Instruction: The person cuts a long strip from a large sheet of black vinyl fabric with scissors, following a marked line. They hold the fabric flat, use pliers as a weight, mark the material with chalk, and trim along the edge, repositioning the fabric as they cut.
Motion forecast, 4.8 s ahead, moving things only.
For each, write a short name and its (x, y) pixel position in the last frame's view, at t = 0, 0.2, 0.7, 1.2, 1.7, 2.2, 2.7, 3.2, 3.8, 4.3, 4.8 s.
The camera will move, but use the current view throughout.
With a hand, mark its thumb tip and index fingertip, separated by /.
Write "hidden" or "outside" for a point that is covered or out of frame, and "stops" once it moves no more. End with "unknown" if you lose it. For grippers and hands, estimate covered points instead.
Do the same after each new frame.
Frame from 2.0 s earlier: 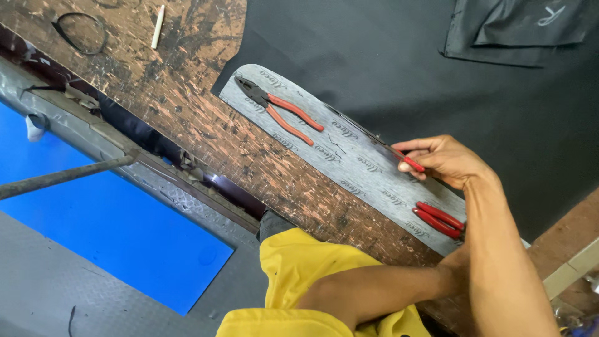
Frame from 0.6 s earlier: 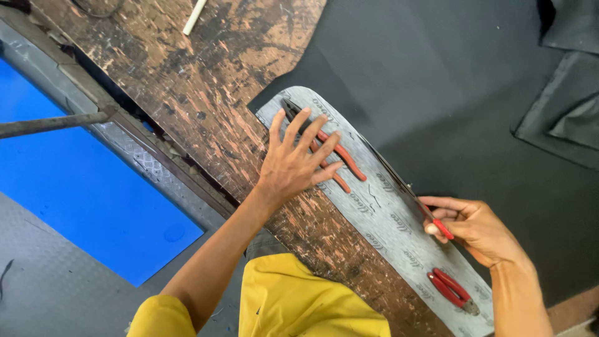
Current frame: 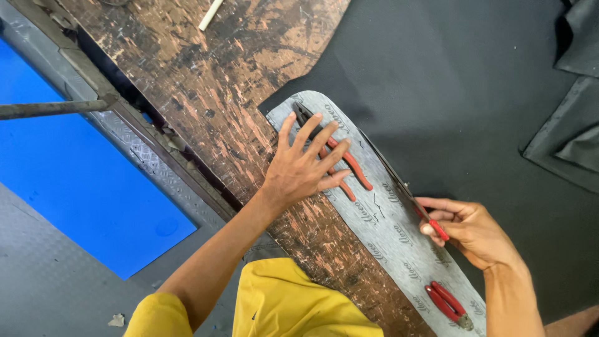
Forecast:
red-handled scissors: (406, 191) (403, 184) (397, 169) (393, 157) (386, 141) (382, 130) (380, 128) (389, 118) (398, 101) (399, 91) (398, 70)
right hand: (427, 226)/(420, 202) (425, 219)/(418, 196) (418, 205)/(410, 182) (420, 191)/(411, 169) (419, 173)/(408, 152) (420, 158)/(408, 141) (414, 153)/(401, 141) (427, 140)/(412, 125) (443, 114)/(432, 102) (452, 97)/(435, 85) (444, 76)/(419, 63)

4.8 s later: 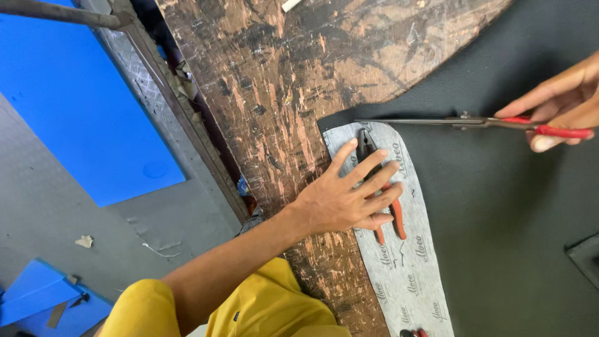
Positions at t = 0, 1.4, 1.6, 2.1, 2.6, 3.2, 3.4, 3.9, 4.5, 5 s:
red-handled scissors: (468, 122) (438, 106) (422, 108) (465, 174) outside stops
long grey-backed vinyl strip: (404, 271) (404, 271) (404, 271) (404, 271) (404, 271) (404, 271) (404, 271) (390, 294) (378, 271) (375, 262)
left hand: (392, 223)/(397, 185) (395, 220)/(398, 182) (392, 218)/(397, 183) (374, 218)/(390, 191) (391, 327)/(412, 321) outside outside outside outside outside
right hand: (518, 150)/(492, 121) (496, 113)/(470, 90) (483, 118)/(458, 95) (506, 255)/(500, 209) outside outside outside outside outside outside

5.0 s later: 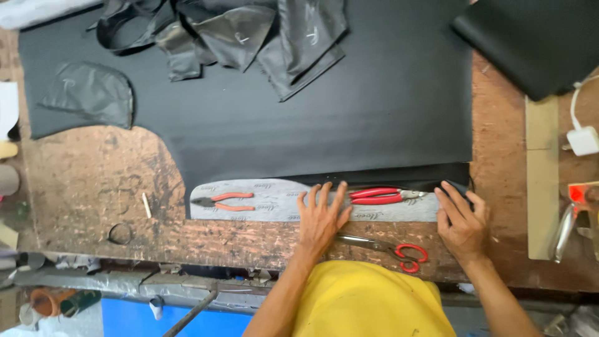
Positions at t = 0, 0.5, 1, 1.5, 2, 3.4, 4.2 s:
long grey-backed vinyl strip: (298, 201) (320, 195) (318, 193) (313, 197) stops
left hand: (348, 208)/(342, 185) (268, 189)/(258, 176) (209, 196)/(206, 184) (317, 233)/(325, 223) (405, 219)/(411, 209) (416, 218)/(422, 207) (150, 201)/(148, 203)
right hand: (444, 206)/(437, 192) (450, 203)/(443, 192) (458, 205)/(459, 191) (430, 234)/(434, 220) (452, 227)/(458, 215) (525, 199)/(525, 197) (414, 207)/(416, 198)

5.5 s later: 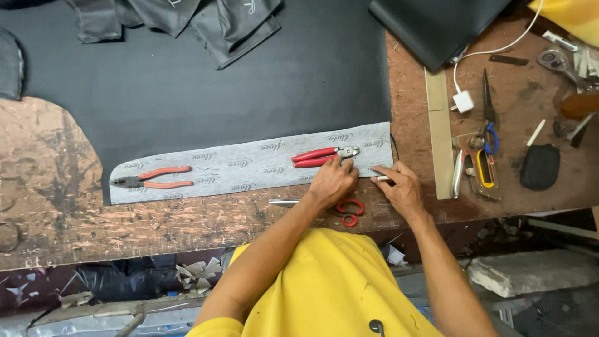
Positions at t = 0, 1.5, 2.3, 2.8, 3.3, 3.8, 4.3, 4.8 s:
white chalk pencil: (383, 178) (408, 152) (410, 163) (408, 183) (390, 187) (386, 182) stops
left hand: (349, 179)/(350, 173) (349, 160)/(347, 158) (381, 168)/(381, 165) (380, 166)/(378, 162) (377, 165)/(377, 159) stops
right hand: (373, 181)/(375, 167) (393, 153)/(393, 147) (402, 159)/(396, 161) (402, 175)/(399, 174) (384, 180)/(388, 182) (382, 174)/(386, 181) stops

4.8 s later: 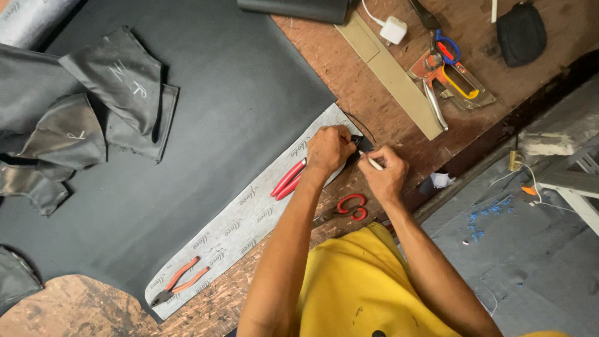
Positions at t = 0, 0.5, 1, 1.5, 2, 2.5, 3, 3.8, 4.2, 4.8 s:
white chalk pencil: (372, 161) (376, 158) (376, 159) (373, 161) (375, 157) (382, 154) (382, 153) (382, 152) (384, 153) (376, 127)
left hand: (352, 146)/(347, 141) (351, 146)/(348, 141) (352, 147)/(348, 141) (352, 146)/(347, 141) (352, 147)/(348, 140) (351, 146)/(348, 141) (350, 147)/(351, 134) (334, 165)/(332, 162) (343, 168)/(339, 151) (330, 183)/(324, 174)
right hand: (364, 155)/(371, 157) (366, 152)/(374, 155) (367, 152)/(374, 155) (363, 153)/(372, 157) (366, 150)/(373, 155) (372, 147)/(378, 150) (373, 147)/(378, 148) (378, 144)/(375, 138) (376, 146)/(372, 140) (358, 132)/(364, 117)

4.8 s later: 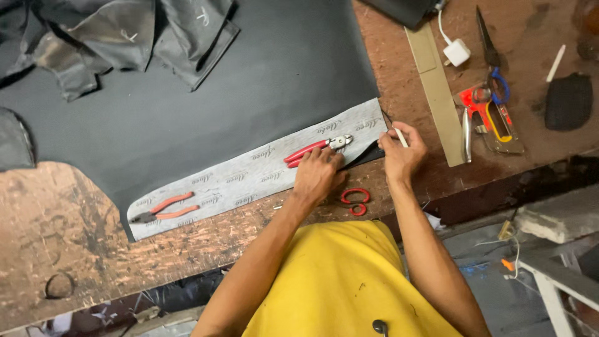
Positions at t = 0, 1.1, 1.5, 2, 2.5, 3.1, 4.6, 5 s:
white chalk pencil: (401, 137) (415, 110) (403, 116) (398, 110) (405, 115) (406, 116) (410, 114) (341, 154)
long grey-backed vinyl strip: (257, 174) (257, 175) (259, 173) (258, 173) (251, 172) (264, 170) stops
left hand: (339, 170)/(337, 161) (337, 154)/(334, 148) (336, 153)/(334, 147) (333, 159)/(330, 152) (289, 178)/(293, 173) (274, 181)/(283, 174) (255, 183)/(259, 180) (256, 191)/(258, 184)
right hand: (383, 135)/(394, 124) (399, 123)/(412, 99) (389, 127)/(401, 104) (387, 120)/(394, 100) (393, 126)/(400, 105) (395, 126)/(402, 106) (399, 125)/(406, 104) (327, 156)/(330, 151)

